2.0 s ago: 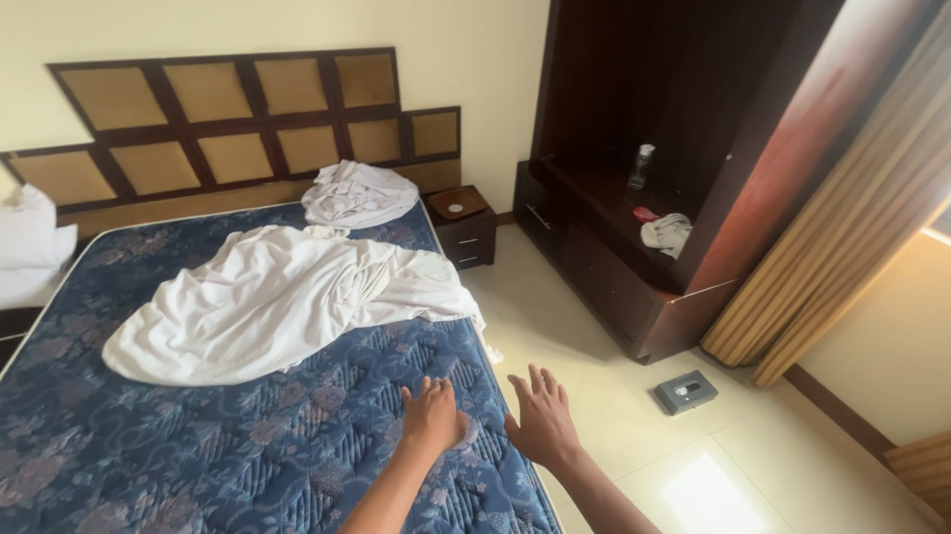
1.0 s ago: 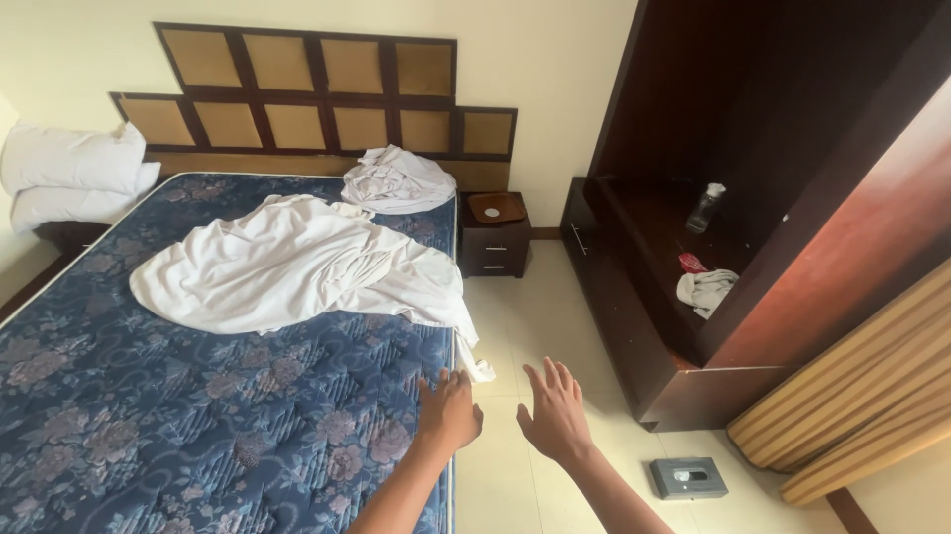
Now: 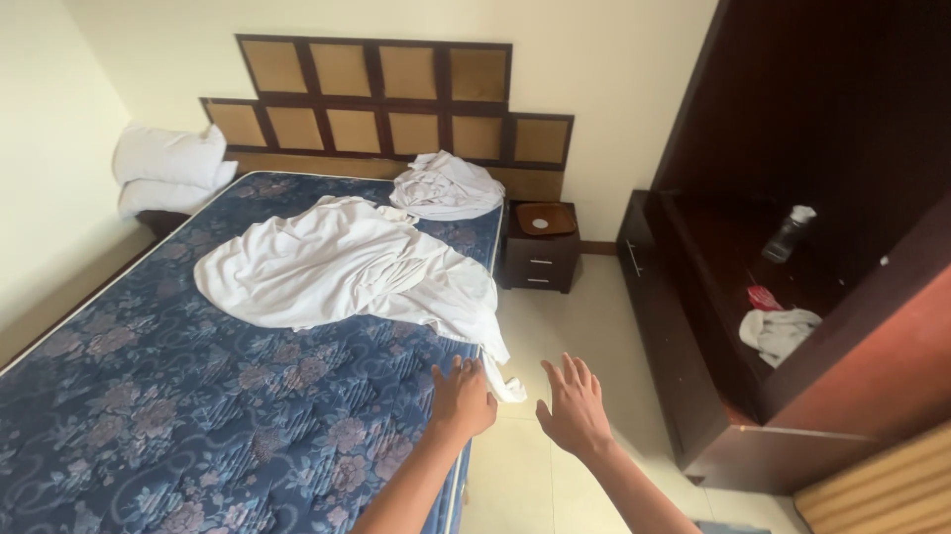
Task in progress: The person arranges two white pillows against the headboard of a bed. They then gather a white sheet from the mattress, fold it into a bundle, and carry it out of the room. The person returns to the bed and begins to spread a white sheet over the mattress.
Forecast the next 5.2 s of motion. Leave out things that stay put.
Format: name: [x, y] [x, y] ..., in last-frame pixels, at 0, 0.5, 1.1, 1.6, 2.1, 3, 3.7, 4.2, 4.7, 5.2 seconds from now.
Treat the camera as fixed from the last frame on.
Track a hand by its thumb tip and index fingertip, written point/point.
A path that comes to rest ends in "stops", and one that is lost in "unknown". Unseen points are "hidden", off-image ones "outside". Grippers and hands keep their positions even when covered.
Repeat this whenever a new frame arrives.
left hand: [486, 394]/[473, 361] [468, 392]/[452, 359] [434, 342]/[415, 313] [439, 293]/[419, 271] [457, 257]/[435, 241] [409, 217]/[389, 205] [373, 190]/[353, 181] [345, 204]/[323, 198] [331, 217]/[310, 211] [338, 233]/[318, 232]
right hand: [541, 402]/[549, 360] [530, 381]/[535, 343] [479, 327]/[480, 293] [475, 280]/[475, 251] [500, 234]/[496, 210] [435, 203]/[431, 185] [388, 176]/[380, 160] [362, 185]/[353, 172] [343, 200]/[333, 189] [345, 222]/[335, 213]

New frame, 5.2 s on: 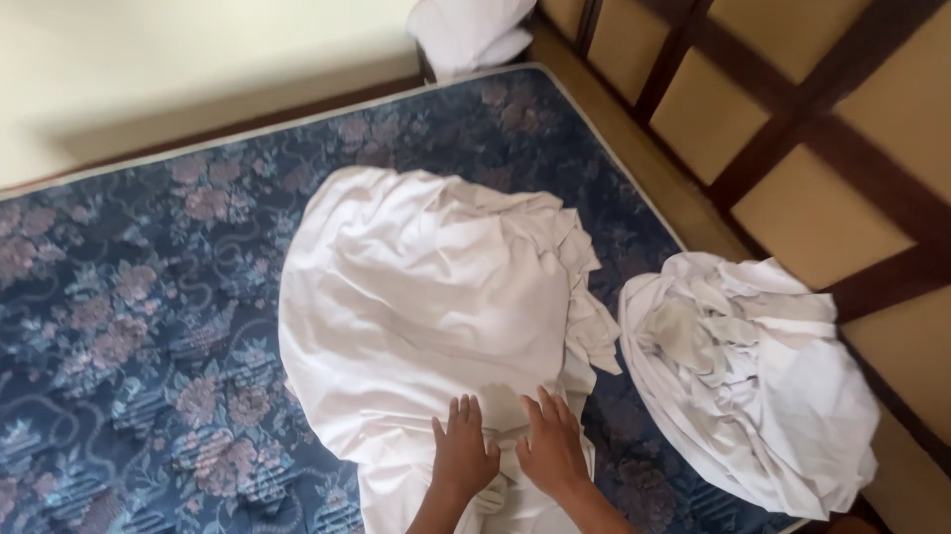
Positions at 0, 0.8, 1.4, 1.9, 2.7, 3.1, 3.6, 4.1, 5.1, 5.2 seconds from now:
large white sheet: [443, 326] [437, 368] [437, 401] [456, 396] [422, 412] [412, 407] [414, 422] [421, 432] [413, 416] [414, 420]
left hand: [491, 446]/[469, 397] [463, 484]/[439, 421] [436, 505]/[441, 483] outside outside/[353, 533] outside/[360, 486] outside/[377, 517] outside [377, 454]/[384, 413] [384, 458]/[388, 419]
right hand: [523, 440]/[526, 396] [494, 474]/[487, 417] [491, 505]/[476, 473] outside/[459, 520] outside/[407, 510] [442, 515]/[434, 441] outside/[426, 498] outside [440, 468]/[441, 412] [443, 467]/[442, 420]

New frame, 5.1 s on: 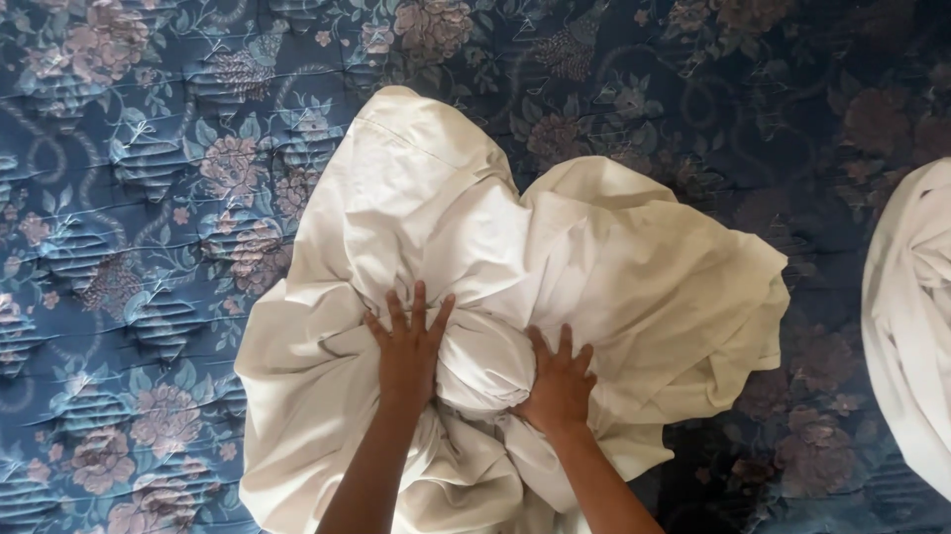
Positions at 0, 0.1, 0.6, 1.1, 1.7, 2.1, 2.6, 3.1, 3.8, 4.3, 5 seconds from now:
large white sheet: [490, 319] [490, 322] [508, 393] outside hidden hidden hidden hidden hidden hidden hidden
left hand: [418, 345]/[448, 294] [425, 352]/[448, 300] [429, 513]/[434, 459] outside unknown
right hand: [504, 411]/[534, 328] [508, 409]/[529, 338] [520, 454]/[538, 410] outside unknown

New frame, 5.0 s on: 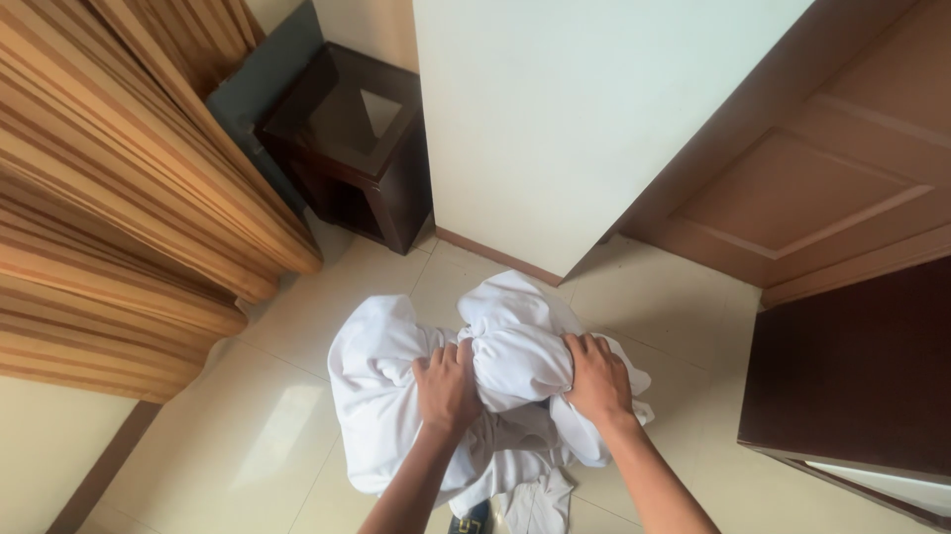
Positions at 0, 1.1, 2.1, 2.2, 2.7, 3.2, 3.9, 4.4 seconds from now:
large white sheet: [478, 393] [553, 345] hidden hidden hidden hidden hidden hidden
left hand: [466, 385]/[465, 342] [644, 394]/[658, 364] outside outside outside outside outside outside
right hand: [570, 388]/[566, 341] [774, 476]/[785, 450] outside outside outside outside outside outside

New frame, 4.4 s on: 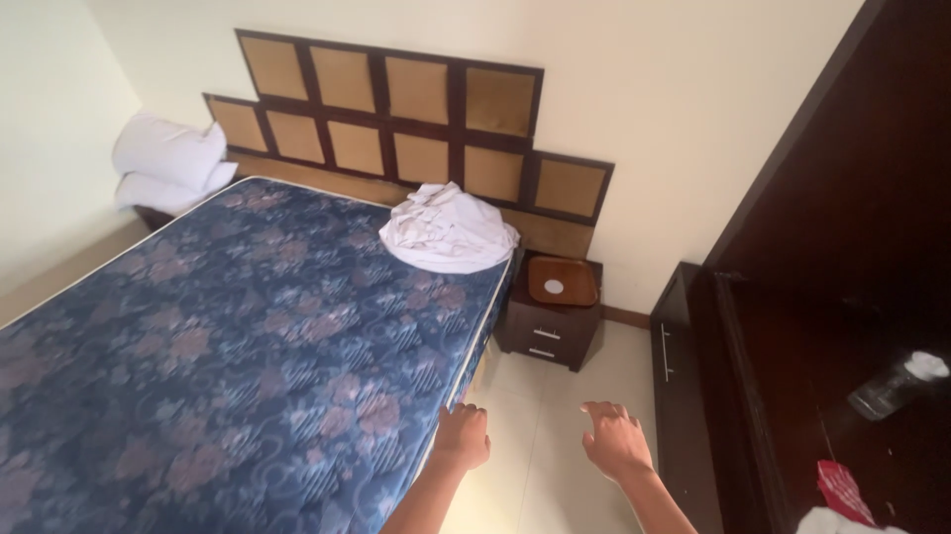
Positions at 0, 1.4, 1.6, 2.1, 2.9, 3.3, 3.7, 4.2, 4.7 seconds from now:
left hand: [484, 437]/[477, 426] [522, 242]/[513, 228] [516, 237]/[507, 224] [478, 193]/[473, 187] [461, 166]/[454, 161] [467, 171]/[460, 168] [466, 188]/[456, 183] [469, 198]/[450, 190] [458, 213]/[454, 210]
right hand: [588, 434]/[588, 405] [580, 227]/[575, 211] [571, 219]/[567, 204] [528, 179]/[523, 167] [500, 153]/[495, 141] [495, 154]/[489, 142] [487, 168]/[481, 156] [480, 186]/[471, 171] [474, 191]/[471, 190]

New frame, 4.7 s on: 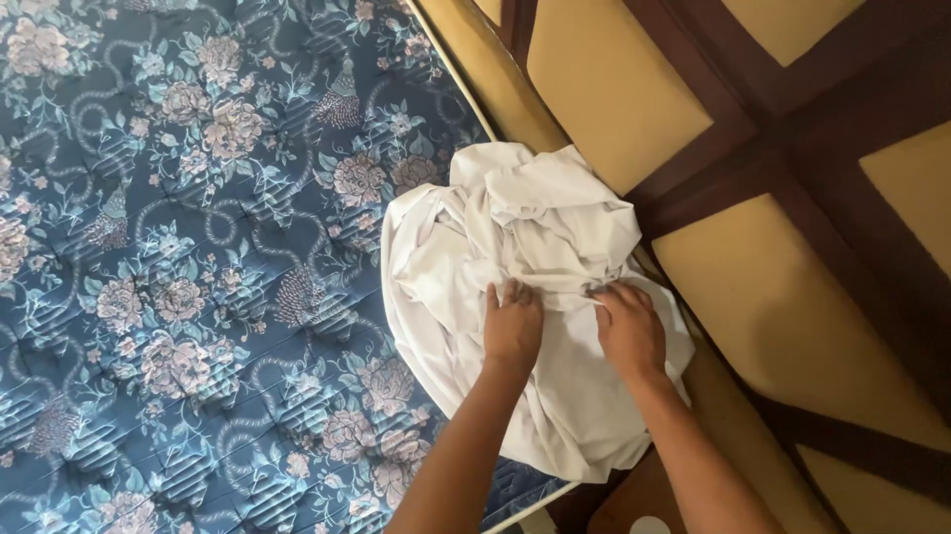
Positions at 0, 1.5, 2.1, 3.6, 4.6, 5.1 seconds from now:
crumpled white sheet: [532, 304] [416, 237] [304, 252] [285, 219] [220, 271] [214, 270]
left hand: [529, 314]/[532, 289] [199, 385]/[206, 345] [79, 387]/[94, 361] [177, 315]/[185, 299] outside/[6, 390] outside/[14, 415]
right hand: [597, 306]/[596, 293] [243, 319]/[235, 303] [133, 328]/[124, 313] [188, 262]/[161, 238] [11, 343]/outside outside

